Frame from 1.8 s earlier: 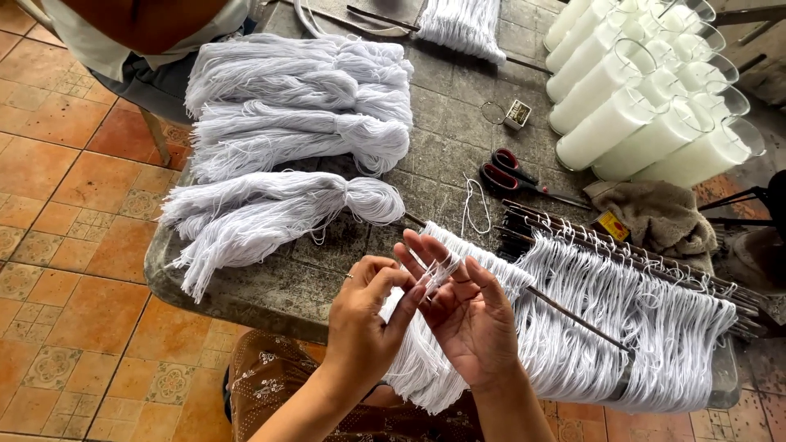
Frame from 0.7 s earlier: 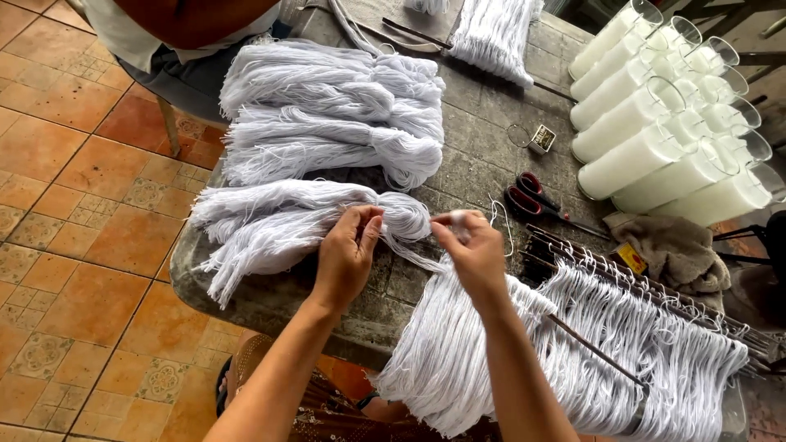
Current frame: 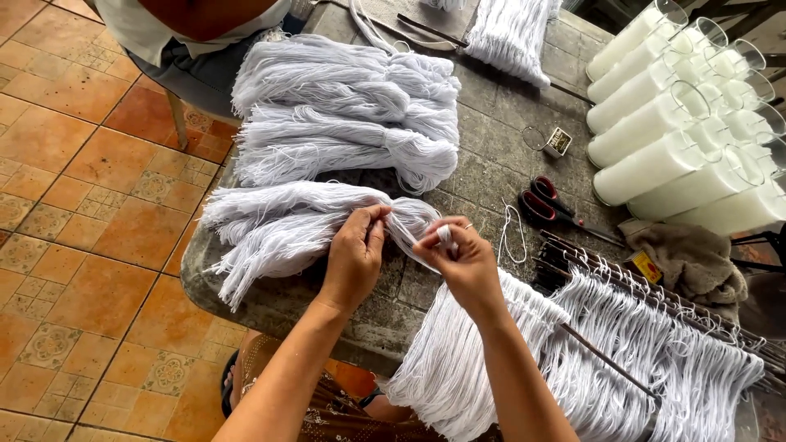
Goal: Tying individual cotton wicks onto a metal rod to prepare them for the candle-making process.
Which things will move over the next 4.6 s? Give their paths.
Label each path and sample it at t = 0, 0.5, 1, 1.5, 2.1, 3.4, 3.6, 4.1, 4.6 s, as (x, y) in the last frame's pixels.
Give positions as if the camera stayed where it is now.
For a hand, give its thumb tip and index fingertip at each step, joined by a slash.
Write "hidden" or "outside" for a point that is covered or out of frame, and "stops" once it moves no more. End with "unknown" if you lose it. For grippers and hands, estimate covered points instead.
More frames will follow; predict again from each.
small bunch of white cotton wicks: (446, 239) (503, 371) (563, 271) (554, 273) (389, 307) (475, 303) (487, 339) (512, 342) (506, 328)
single white cotton wick: hidden (494, 422) (436, 278) (426, 293) (375, 310) hidden hidden hidden hidden
left hand: (380, 218)/(392, 208) (409, 244)/(430, 231) (356, 287)/(374, 270) (336, 289)/(333, 284) (378, 301)/(366, 299) (435, 347)/(441, 350) (461, 365)/(468, 358) (482, 353)/(491, 345) (475, 341)/(465, 336)
right hand: (419, 252)/(426, 249) (498, 414)/(496, 412) (531, 271)/(537, 259) (524, 272)/(531, 263) (373, 321)/(377, 316) (442, 322)/(442, 300) (454, 360)/(449, 341) (488, 353)/(485, 339) (482, 340)/(480, 331)

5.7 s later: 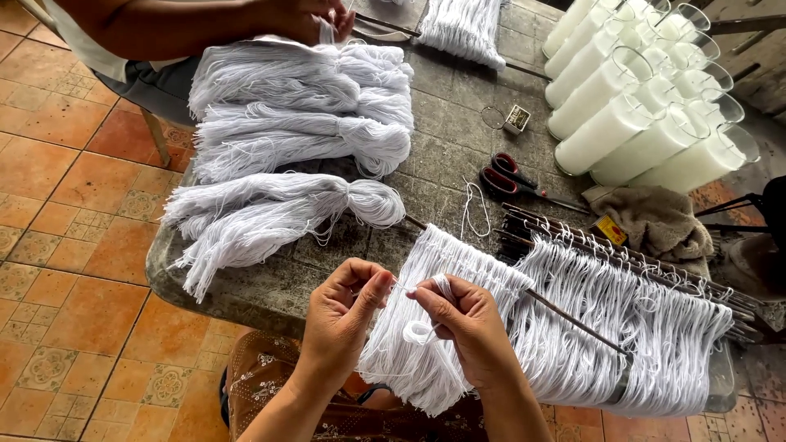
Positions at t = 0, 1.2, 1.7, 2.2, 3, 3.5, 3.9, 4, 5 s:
small bunch of white cotton wicks: (436, 298) (421, 282) (423, 284) (415, 207) (393, 204) (397, 209) (457, 321) (451, 368) (449, 262)
single white cotton wick: hidden hidden hidden hidden hidden hidden (373, 239) (415, 340) (353, 279)
left hand: (384, 277)/(386, 287) (412, 294)/(405, 290) (396, 283)/(405, 260) (360, 211)/(364, 199) (362, 213)/(355, 212) (354, 209)/(352, 209) (348, 207)/(354, 200) (352, 212)/(362, 199) (278, 272)/(283, 267)
right hand: (421, 297)/(416, 295) (431, 269)/(425, 271) (465, 249)/(448, 245) (391, 216)/(391, 205) (370, 196)/(375, 208) (375, 211)/(378, 215) (448, 338)/(460, 347) (473, 384)/(474, 375) (408, 287)/(426, 274)

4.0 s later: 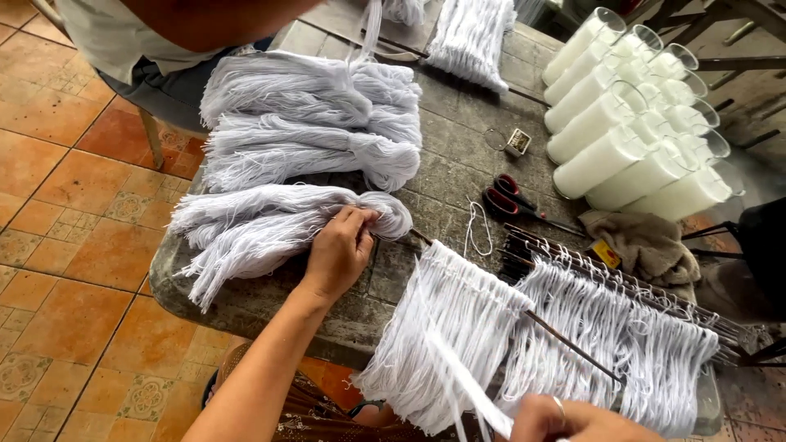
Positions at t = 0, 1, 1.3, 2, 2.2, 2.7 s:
small bunch of white cotton wicks: (479, 399) (463, 285) (358, 288) (415, 302) (547, 277) (448, 298)
single white cotton wick: (442, 368) (368, 299) (326, 302) (388, 306) (429, 285) (422, 310)
left hand: (368, 231)/(378, 218) (292, 291)/(298, 285) (304, 292)/(300, 285) (366, 319)/(380, 284) (361, 314)/(369, 331) (419, 318)/(412, 306)
right hand: (503, 417)/(503, 407) (421, 308)/(439, 297) (332, 318)/(342, 301) (382, 303)/(389, 298) (505, 271)/(509, 270) (423, 318)/(425, 289)

